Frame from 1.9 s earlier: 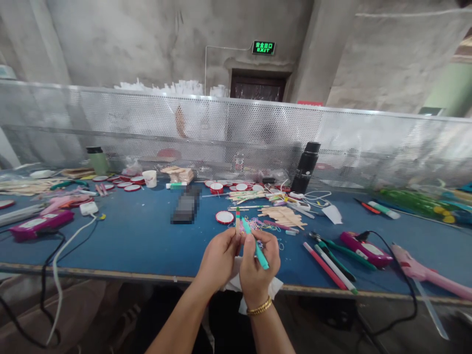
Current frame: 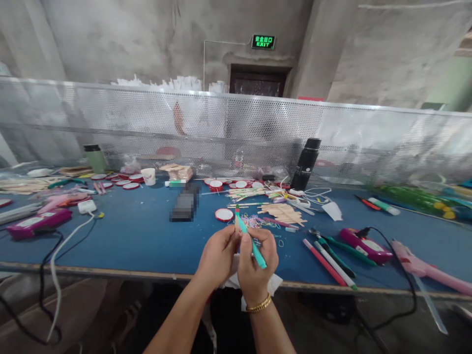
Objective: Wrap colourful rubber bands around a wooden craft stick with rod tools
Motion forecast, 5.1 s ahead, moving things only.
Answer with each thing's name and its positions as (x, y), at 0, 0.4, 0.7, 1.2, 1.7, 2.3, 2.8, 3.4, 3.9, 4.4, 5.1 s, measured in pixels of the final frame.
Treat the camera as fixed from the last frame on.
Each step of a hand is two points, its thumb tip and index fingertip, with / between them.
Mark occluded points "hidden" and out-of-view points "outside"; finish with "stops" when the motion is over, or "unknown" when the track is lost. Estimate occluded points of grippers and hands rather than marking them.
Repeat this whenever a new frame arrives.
right hand: (248, 235)/(246, 235) (247, 235)/(246, 235) (250, 234)/(248, 234) (250, 233)/(249, 234) (245, 235)/(244, 235) (246, 235)/(245, 235) (248, 235)/(246, 235) (248, 234)/(247, 235) (247, 234)/(245, 234) (248, 232)/(248, 229) (247, 229)/(245, 225)

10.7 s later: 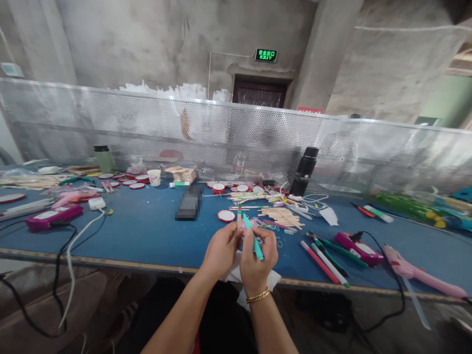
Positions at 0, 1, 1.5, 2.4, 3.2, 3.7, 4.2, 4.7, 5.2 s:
teal marker pen: (254, 239) (253, 238) (250, 237) (253, 238) (253, 239) (253, 239) (252, 237) (255, 237) (259, 228)
right hand: (250, 231)/(250, 232) (250, 231)/(250, 232) (248, 231)/(248, 232) (251, 231)/(249, 233) (250, 231)/(249, 232) (251, 231)/(250, 231) (251, 231)/(249, 232) (251, 230)/(250, 231) (251, 223)/(248, 219)

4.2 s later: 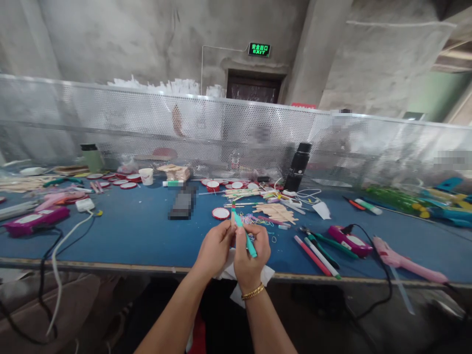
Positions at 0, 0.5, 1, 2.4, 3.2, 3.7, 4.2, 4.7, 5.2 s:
teal marker pen: (245, 235) (248, 235) (252, 226) stops
left hand: (237, 225)/(235, 240) (237, 224)/(235, 239) (238, 223)/(235, 235) (241, 231)/(243, 237) (240, 227)/(239, 238) (238, 227)/(245, 229) (238, 228)/(244, 232) (238, 228)/(246, 227) (238, 230)/(247, 226)
right hand: (244, 229)/(242, 230) (244, 228)/(243, 229) (244, 221)/(241, 217) (243, 221)/(244, 220) (245, 221)/(245, 218) (240, 220)/(243, 218) stops

